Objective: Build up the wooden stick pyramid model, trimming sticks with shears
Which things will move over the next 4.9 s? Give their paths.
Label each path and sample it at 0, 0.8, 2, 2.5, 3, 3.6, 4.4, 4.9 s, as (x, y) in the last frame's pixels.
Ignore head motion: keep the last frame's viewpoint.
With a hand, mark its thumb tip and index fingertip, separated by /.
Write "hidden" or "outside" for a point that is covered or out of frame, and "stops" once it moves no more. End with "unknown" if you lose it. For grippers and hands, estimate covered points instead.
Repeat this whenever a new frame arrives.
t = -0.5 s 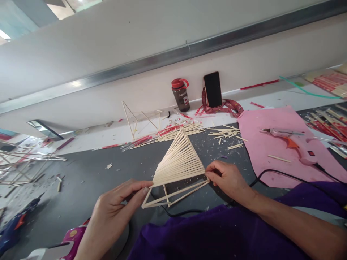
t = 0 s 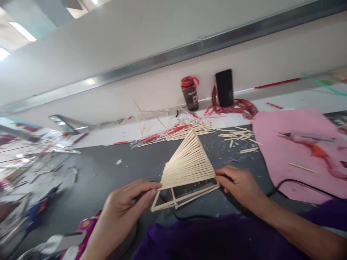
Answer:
thin wooden stick: (188, 182) (189, 184) outside outside hidden hidden (263, 232) outside
left hand: (157, 193)/(162, 190) (157, 190)/(160, 196) (121, 259)/outside outside outside unknown

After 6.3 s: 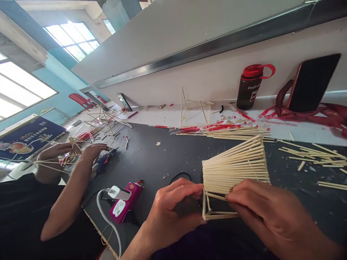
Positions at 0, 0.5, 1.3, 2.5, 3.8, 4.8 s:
thin wooden stick: (221, 198) (221, 197) (220, 196) (220, 192) (234, 191) (235, 190)
left hand: (206, 217)/(208, 188) (206, 215)/(209, 192) (207, 215)/(211, 193) (195, 202)/(207, 192) (199, 202)/(205, 185) (202, 206)/(207, 186)
right hand: (234, 204)/(227, 205) (233, 202)/(227, 205) (232, 202)/(224, 204) (228, 195)/(224, 199) (276, 202)/(272, 202) (278, 200)/(273, 203)

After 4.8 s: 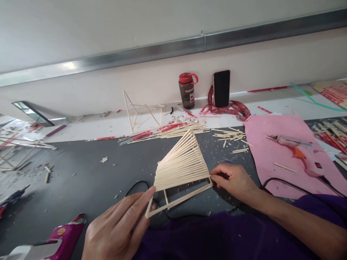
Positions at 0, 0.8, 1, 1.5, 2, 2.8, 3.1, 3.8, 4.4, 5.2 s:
thin wooden stick: (183, 183) (188, 184) (204, 185) outside outside outside outside outside outside (252, 246)
shears with yellow and red handles: hidden outside outside outside outside outside outside outside (261, 216) (258, 220)
right hand: (214, 177)/(212, 180) (228, 180)/(226, 186) (250, 191)/(247, 196) outside outside outside outside outside/(346, 247) outside/(276, 235) outside/(281, 253)

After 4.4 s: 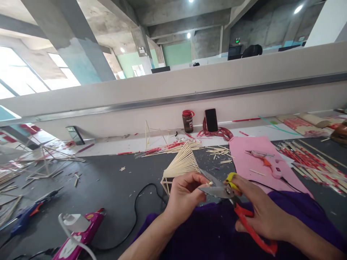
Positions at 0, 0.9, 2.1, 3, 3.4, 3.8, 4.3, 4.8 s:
thin wooden stick: (210, 183) (213, 188) (217, 189) hidden hidden hidden hidden hidden
left hand: (213, 185)/(208, 188) (208, 194)/(211, 192) (215, 196)/(214, 194) (212, 192)/(215, 191) (214, 192)/(217, 193) (213, 192)/(217, 194) (214, 194)/(218, 196) (212, 193)/(216, 192)
right hand: (242, 219)/(234, 197) (235, 222)/(236, 204) (237, 214)/(239, 208) (238, 225)/(234, 198) (237, 231)/(235, 197) (237, 227)/(237, 201) (239, 216)/(238, 207) (236, 214)/(238, 204)

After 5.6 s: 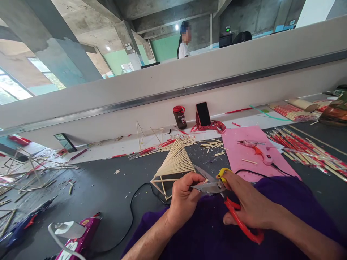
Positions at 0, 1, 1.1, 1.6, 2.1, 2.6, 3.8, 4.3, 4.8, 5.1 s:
thin wooden stick: hidden hidden hidden (203, 179) (203, 182) hidden (221, 194) (173, 210) (195, 166) (177, 158)
shears with yellow and red handles: (222, 187) (222, 191) (222, 191) (229, 183) (225, 186) (220, 186) hidden hidden (252, 201) hidden
left hand: (203, 184)/(206, 187) (204, 188)/(207, 191) (203, 189)/(207, 191) (205, 181)/(203, 182) (204, 183)/(202, 186) (204, 184)/(202, 185) (221, 199)/(223, 198) (231, 207)/(232, 193) (168, 176)/(175, 171) (155, 163)/(156, 162)
right hand: (228, 215)/(228, 193) (228, 206)/(228, 199) (228, 207)/(228, 200) (225, 193)/(229, 188) (228, 202)/(232, 193) (220, 208)/(226, 192) unknown

